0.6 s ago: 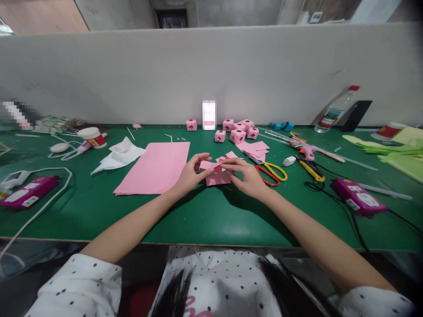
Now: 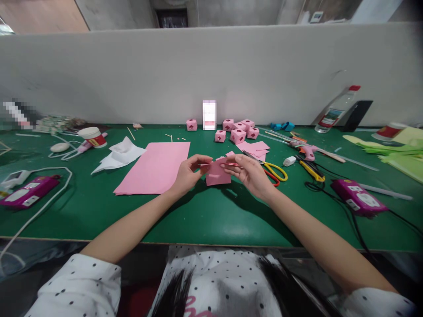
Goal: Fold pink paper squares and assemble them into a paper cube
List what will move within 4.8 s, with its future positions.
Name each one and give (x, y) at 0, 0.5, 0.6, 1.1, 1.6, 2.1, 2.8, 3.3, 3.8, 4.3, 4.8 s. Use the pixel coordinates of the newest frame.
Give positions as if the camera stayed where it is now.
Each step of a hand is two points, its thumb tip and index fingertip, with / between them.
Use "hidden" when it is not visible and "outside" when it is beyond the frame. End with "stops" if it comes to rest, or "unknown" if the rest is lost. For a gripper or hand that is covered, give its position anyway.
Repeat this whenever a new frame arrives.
folded pink paper: (215, 167) (215, 174) (216, 175) (218, 178) (219, 178) (219, 179) (217, 177) stops
folded pink paper: hidden hidden hidden hidden hidden hidden hidden hidden (233, 160) (231, 158) (213, 166)
left hand: (211, 166)/(211, 162) (209, 169)/(213, 161) (209, 170)/(214, 160) (215, 176)/(216, 164) (217, 177)/(219, 176) (217, 178)/(219, 176) (207, 161)/(212, 156) (205, 162)/(209, 154) (204, 160)/(211, 158) (203, 160)/(211, 160) (210, 163)/(207, 156)
right hand: (235, 158)/(228, 159) (228, 165)/(226, 159) (227, 167)/(225, 162) (227, 171)/(225, 168) (226, 176)/(223, 174) (223, 178)/(220, 176) (230, 161)/(225, 154) (234, 159)/(226, 152) (244, 162)/(241, 157) (243, 160)/(240, 160) (223, 167)/(220, 168)

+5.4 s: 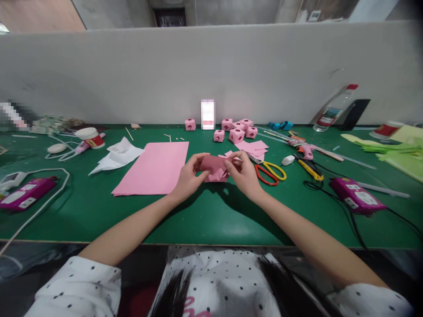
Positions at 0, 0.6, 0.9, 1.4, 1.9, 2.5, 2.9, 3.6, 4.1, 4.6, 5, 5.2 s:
folded pink paper: (213, 164) (214, 173) (215, 175) (214, 176) (217, 179) (218, 180) (218, 180) (218, 180) (218, 180) (218, 180) hidden hidden
folded pink paper: hidden hidden hidden hidden hidden (226, 160) (226, 159) (215, 156) (210, 167) (216, 170) (218, 178) (219, 177)
left hand: (212, 170)/(209, 156) (202, 167)/(209, 163) (212, 172)/(214, 167) (217, 178)/(218, 173) (215, 176)/(215, 176) (215, 176)/(216, 178) (215, 176)/(216, 176) (210, 165)/(205, 152) (209, 171)/(211, 159) (207, 170)/(214, 165) (217, 176)/(218, 172) (216, 176)/(217, 176)
right hand: (225, 163)/(227, 160) (228, 175)/(216, 171) (225, 178)/(216, 176) (221, 180)/(215, 173) (223, 176)/(216, 175) (231, 164)/(227, 161) (234, 165)/(229, 161) (231, 167)/(220, 161) (225, 171)/(217, 162) (230, 168)/(221, 164) (230, 176)/(220, 172) (232, 176)/(219, 173)

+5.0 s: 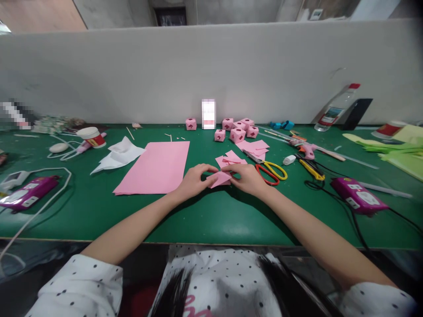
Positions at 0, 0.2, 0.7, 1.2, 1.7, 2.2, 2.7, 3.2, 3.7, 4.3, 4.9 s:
folded pink paper: hidden hidden hidden (231, 161) (232, 160) (232, 159) (233, 158) (232, 158) (234, 157) (213, 165) (215, 167)
left hand: (218, 176)/(219, 172) (216, 176)/(218, 176) (216, 176)/(216, 177) (218, 180)/(218, 177) (213, 170)/(216, 170) (212, 168)/(215, 168) (211, 168)/(214, 167) (211, 167)/(214, 168) (210, 167)/(213, 165) (212, 166)/(209, 154) (211, 170)/(214, 165)
right hand: (231, 176)/(221, 171) (233, 176)/(220, 173) (226, 176)/(220, 175) (240, 160)/(235, 156) (240, 164)/(236, 155) (238, 163)/(237, 157) (237, 163)/(236, 155) (236, 163)/(237, 157) (241, 158)/(240, 158) (224, 172)/(222, 172) (228, 168)/(223, 162)

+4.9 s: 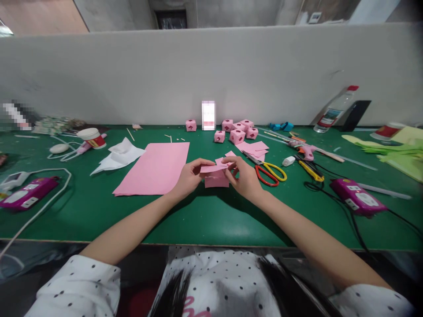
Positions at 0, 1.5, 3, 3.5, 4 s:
folded pink paper: (215, 168) (216, 182) stops
folded pink paper: (231, 165) (231, 165) (230, 163) (221, 167) (219, 164)
right hand: (227, 169)/(223, 163) (230, 167)/(224, 171) (232, 170)/(235, 159) (224, 176)/(224, 163) (224, 170)/(223, 163)

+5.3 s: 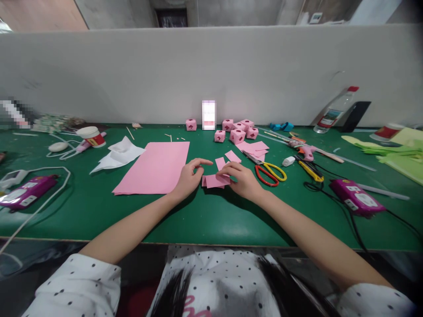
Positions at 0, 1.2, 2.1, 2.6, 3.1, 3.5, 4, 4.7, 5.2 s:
stack of folded pink papers: (205, 182) (217, 183) (216, 185) (216, 185) (216, 185) (214, 186) (220, 188) (217, 185) (217, 185)
folded pink paper: hidden (233, 166) (232, 167) (231, 159) (218, 175) (213, 183) (221, 187) (217, 184) (217, 184)
left hand: (204, 168)/(213, 164) (219, 181)/(218, 181) (213, 169)/(216, 171) (212, 167)/(214, 164) (207, 173)/(216, 170) (209, 170)/(215, 170) (218, 180)/(219, 180) (213, 169)/(216, 171) (212, 168)/(215, 171)
right hand: (231, 178)/(216, 176) (219, 182)/(218, 183) (233, 168)/(236, 164) (238, 162)/(237, 160) (230, 175)/(223, 174) (223, 194)/(214, 188) (234, 169)/(229, 165) (221, 171)/(226, 158) (224, 165)/(224, 161)

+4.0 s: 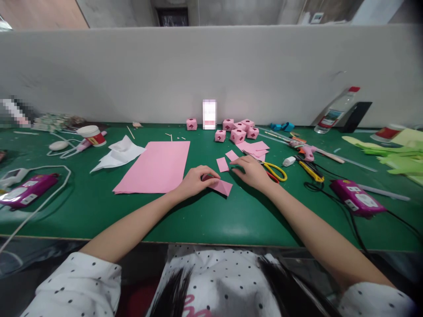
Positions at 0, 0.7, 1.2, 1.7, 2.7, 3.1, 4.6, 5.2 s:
folded pink paper: (222, 164) (222, 164) (221, 163) (222, 163) (215, 162) (213, 164) (219, 185) (216, 185)
folded pink paper: (232, 156) (232, 156) (232, 156) (232, 156) (232, 156) (232, 156) (233, 158) (219, 154)
left hand: (219, 179)/(219, 179) (214, 168)/(216, 171) (213, 168)/(216, 171) (212, 168)/(215, 171) (207, 160)/(210, 157) (206, 167)/(209, 158) (214, 174)/(218, 173) (206, 159)/(209, 154)
right hand: (234, 169)/(230, 165) (221, 170)/(226, 158) (225, 165)/(224, 160) (228, 169)/(226, 162) (227, 168)/(220, 164) (224, 171)/(217, 167) (235, 165)/(236, 154) (230, 163)/(225, 162)

